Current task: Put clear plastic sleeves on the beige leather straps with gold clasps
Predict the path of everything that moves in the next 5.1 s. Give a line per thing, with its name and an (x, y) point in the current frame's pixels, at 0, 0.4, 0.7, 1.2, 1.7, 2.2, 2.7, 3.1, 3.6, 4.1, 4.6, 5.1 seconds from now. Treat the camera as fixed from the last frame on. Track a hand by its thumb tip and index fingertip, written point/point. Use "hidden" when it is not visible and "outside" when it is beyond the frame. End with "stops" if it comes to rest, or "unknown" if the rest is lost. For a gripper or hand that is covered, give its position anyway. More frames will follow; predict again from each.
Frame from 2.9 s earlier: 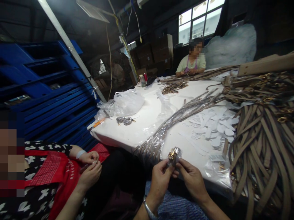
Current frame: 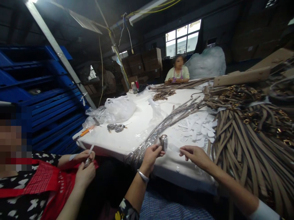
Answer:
plastic-sleeved beige strap with gold clasps: (163, 143) (170, 146) (174, 147) (174, 148) (170, 151) (171, 151) (171, 151) (171, 151) (170, 150) (169, 149) stops
white paper tag strip: (174, 149) (170, 147) (179, 160) (179, 159) (176, 164) (177, 157) (173, 152) (172, 153) (170, 150) (171, 150) (172, 152) (170, 148)
left hand: (163, 146)/(164, 146) (169, 149)/(170, 147) (171, 151)/(174, 150) (174, 151)/(171, 145) (170, 155)/(173, 153) (171, 156)/(174, 156) (171, 156)/(171, 149) (171, 156)/(170, 150) (170, 157)/(170, 151) stops
right hand: (180, 150)/(180, 154) (171, 151)/(168, 151) (173, 150)/(169, 150) (175, 151)/(171, 151) (173, 158)/(171, 155) (180, 161)/(175, 158) (175, 153)/(175, 154) (173, 153)/(174, 156) (172, 151)/(173, 152) (174, 150)/(170, 146) (171, 150)/(171, 151) (171, 144)/(169, 145)

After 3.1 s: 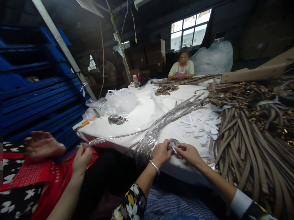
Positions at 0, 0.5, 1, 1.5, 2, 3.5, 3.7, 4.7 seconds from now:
plastic-sleeved beige strap with gold clasps: (173, 146) (171, 145) (170, 143) (171, 143) (169, 142) (173, 144) (184, 147) hidden
white paper tag strip: (174, 148) (172, 145) (173, 145) (173, 147) (172, 143) (177, 147) (184, 150) hidden
left hand: (172, 151)/(172, 145) (171, 151)/(172, 146) (170, 151)/(172, 146) (172, 151)/(172, 147) (171, 150)/(174, 146) (176, 150)/(178, 146) (183, 156)/(185, 159) unknown
right hand: (175, 148)/(176, 151) (174, 146)/(174, 147) (176, 145)/(172, 141) (173, 145)/(172, 146) (173, 139)/(171, 140) (185, 146)/(183, 147) (191, 154)/(188, 153) (224, 156)/(218, 152)

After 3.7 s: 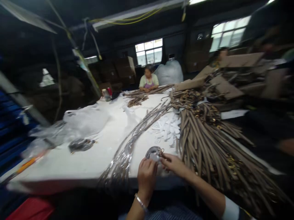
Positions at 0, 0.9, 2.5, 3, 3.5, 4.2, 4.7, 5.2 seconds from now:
plastic-sleeved beige strap with gold clasps: hidden hidden outside outside (119, 204) outside outside outside
right hand: (160, 160)/(159, 159) (182, 153)/(179, 150) outside (134, 205)/(125, 210) (131, 197)/(127, 183) (145, 164)/(141, 165) (114, 201)/(114, 212) outside

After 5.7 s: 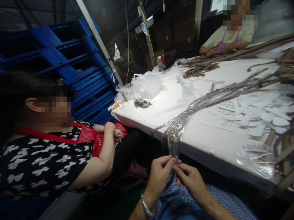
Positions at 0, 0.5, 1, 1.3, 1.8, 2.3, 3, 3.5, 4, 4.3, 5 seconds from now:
plastic-sleeved beige strap with gold clasps: (173, 153) (172, 168) (170, 171) (171, 172) (169, 168) (169, 154) (180, 153) (176, 172) (185, 187) (194, 174) (186, 181)
left hand: (175, 158)/(179, 158) (161, 164)/(169, 159) (159, 166)/(166, 160) (158, 166)/(165, 160) (167, 169)/(171, 166) (168, 177)/(173, 173) (172, 166)/(181, 176) (164, 167)/(168, 177) (179, 181)/(184, 175) (190, 181)/(197, 187) (168, 169)/(168, 163)
right hand: (172, 165)/(178, 182) (182, 152)/(173, 164) (180, 184)/(177, 191) (182, 186)/(178, 193) (177, 174)/(182, 192) (181, 138)/(180, 138) (185, 147)/(177, 139) (184, 185)/(189, 191) (190, 188)/(186, 201) (206, 173)/(191, 170) (193, 181)/(193, 196)

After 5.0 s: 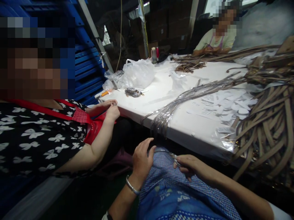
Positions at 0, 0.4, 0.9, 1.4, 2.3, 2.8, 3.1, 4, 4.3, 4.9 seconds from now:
plastic-sleeved beige strap with gold clasps: (171, 156) (178, 141) (173, 155) (177, 165) (180, 149) (181, 161) (180, 159) (183, 142) (188, 143) (192, 143)
left hand: (155, 148)/(156, 143) (173, 157)/(179, 161) (165, 157)/(170, 169) (170, 169)/(173, 157) (166, 157)/(174, 172) (167, 161)/(169, 148) (172, 155)/(177, 149) (184, 150)/(188, 161) (190, 154)/(194, 160) (193, 150)/(199, 160)
right hand: (176, 155)/(175, 168) (191, 137)/(175, 138) (177, 166)/(170, 157) (179, 165)/(175, 175) (182, 164)/(176, 147) (184, 164)/(190, 173) (188, 161)/(186, 172) (182, 148)/(176, 136) (191, 146)/(182, 136) (196, 155)/(185, 136)

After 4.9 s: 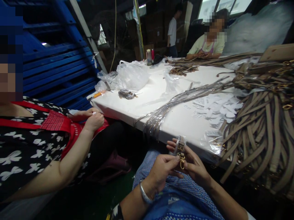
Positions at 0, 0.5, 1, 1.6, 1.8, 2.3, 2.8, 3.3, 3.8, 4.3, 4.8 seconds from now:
plastic-sleeved beige strap with gold clasps: (181, 149) (180, 145) (182, 142) (182, 131) (185, 126) (184, 125) (182, 123) (180, 121) (183, 123) (183, 128) (181, 127)
left hand: (181, 156)/(187, 165) (183, 154)/(187, 164) (179, 152)/(180, 146) (181, 140)/(181, 138) (184, 134)/(186, 133) (184, 132)/(187, 128) (184, 129)/(185, 129) (182, 125)/(181, 124) (182, 128)/(185, 129) (185, 133)/(187, 132) (185, 133)/(189, 130)
right hand: (183, 161)/(175, 140) (184, 149)/(177, 142) (187, 146)/(178, 140) (188, 134)/(178, 127) (191, 128)/(181, 122) (192, 126)/(182, 122) (185, 126)/(179, 124) (183, 123)/(179, 121) (198, 123)/(195, 118) (192, 128)/(187, 122) (186, 127)/(181, 121)

